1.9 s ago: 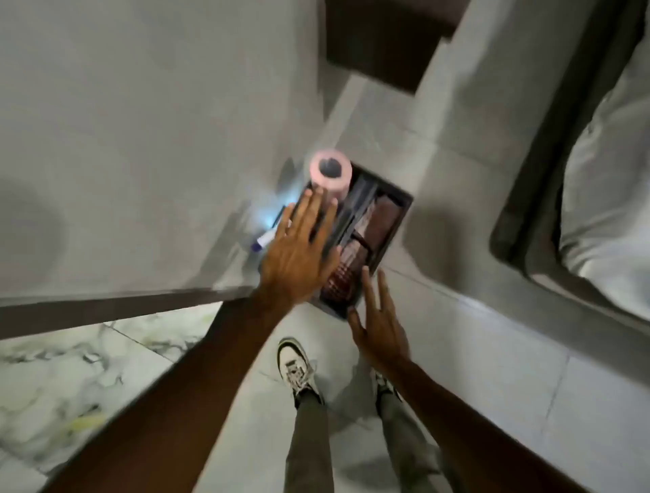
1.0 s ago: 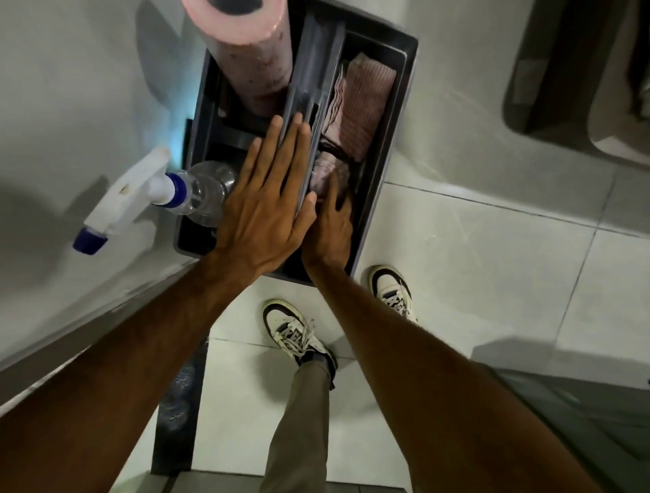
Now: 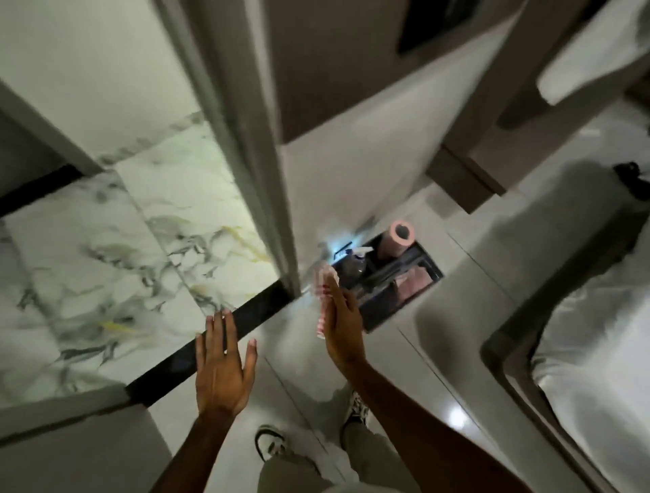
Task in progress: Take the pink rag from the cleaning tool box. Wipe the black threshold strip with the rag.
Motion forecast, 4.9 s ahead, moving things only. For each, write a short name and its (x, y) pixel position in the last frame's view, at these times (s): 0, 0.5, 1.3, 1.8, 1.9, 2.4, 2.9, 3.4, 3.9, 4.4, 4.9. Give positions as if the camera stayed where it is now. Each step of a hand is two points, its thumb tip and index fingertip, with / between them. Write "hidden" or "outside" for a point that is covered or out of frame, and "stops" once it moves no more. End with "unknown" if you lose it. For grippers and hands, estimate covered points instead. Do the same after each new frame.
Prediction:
pink checked rag: (326, 295) (191, 320) (225, 319) (229, 314) (221, 320) (228, 321) (219, 332) (207, 343) (203, 350) (191, 360) (182, 364)
left hand: (254, 334)/(230, 316) (200, 365)/(182, 352) (239, 366)/(226, 355) (236, 364)/(225, 354) (237, 364)/(224, 354) (236, 366)/(224, 356) (236, 366)/(223, 355) (235, 366)/(221, 356) (235, 366)/(221, 356) (224, 379)/(210, 371) (219, 384)/(204, 378)
right hand: (330, 302)/(328, 298) (234, 309)/(244, 307) (246, 316)/(244, 302) (249, 306)/(252, 293) (243, 314)/(239, 303) (256, 317)/(250, 305) (243, 336)/(238, 324) (233, 344)/(224, 334) (228, 342)/(221, 332) (211, 353)/(203, 342) (198, 356)/(190, 345)

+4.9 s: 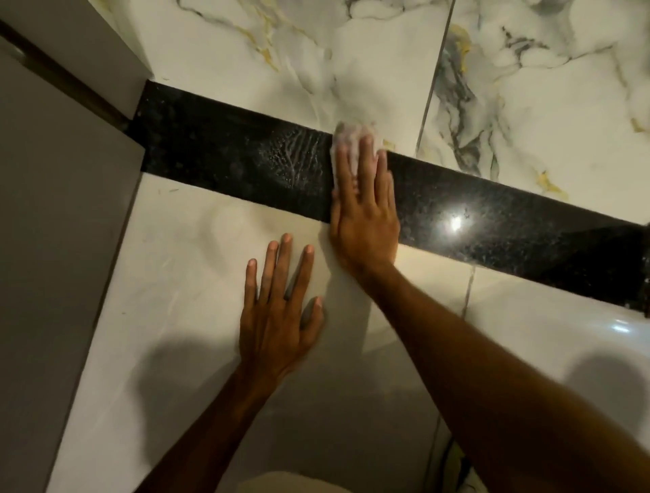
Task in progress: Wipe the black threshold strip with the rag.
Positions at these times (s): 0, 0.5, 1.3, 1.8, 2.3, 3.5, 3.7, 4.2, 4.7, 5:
pink checked rag: (354, 152) (332, 137) (345, 174) (314, 151) (268, 166) (228, 104) (177, 140) (347, 174) (465, 213) (600, 210)
left hand: (317, 295)/(303, 249) (292, 290)/(271, 247) (249, 287)/(225, 250) (242, 275)/(213, 241) (243, 275)/(213, 238) (243, 274)/(210, 239) (242, 275)/(206, 242) (304, 275)/(280, 231) (413, 295)/(404, 246) (434, 305)/(436, 256)
right hand: (341, 190)/(354, 144) (321, 175)/(333, 129) (334, 211)/(343, 167) (311, 188)/(311, 141) (275, 215)/(266, 168) (232, 148)/(220, 91) (202, 186)/(173, 136) (343, 229)/(339, 178) (455, 266)/(462, 219) (565, 228)/(610, 202)

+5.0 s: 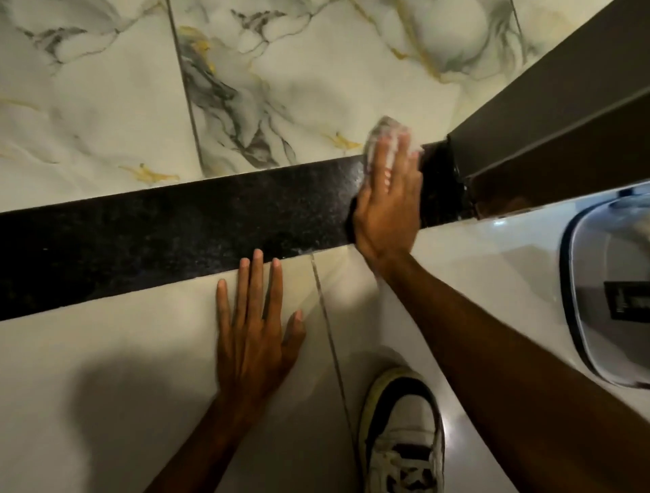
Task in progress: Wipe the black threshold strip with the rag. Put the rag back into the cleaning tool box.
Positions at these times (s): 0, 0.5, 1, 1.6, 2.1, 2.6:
pink checked rag: (387, 149) (402, 156) outside hidden outside outside
left hand: (293, 309)/(271, 263) (300, 307)/(283, 258) unknown
right hand: (369, 179)/(392, 138) (377, 193)/(400, 152) unknown

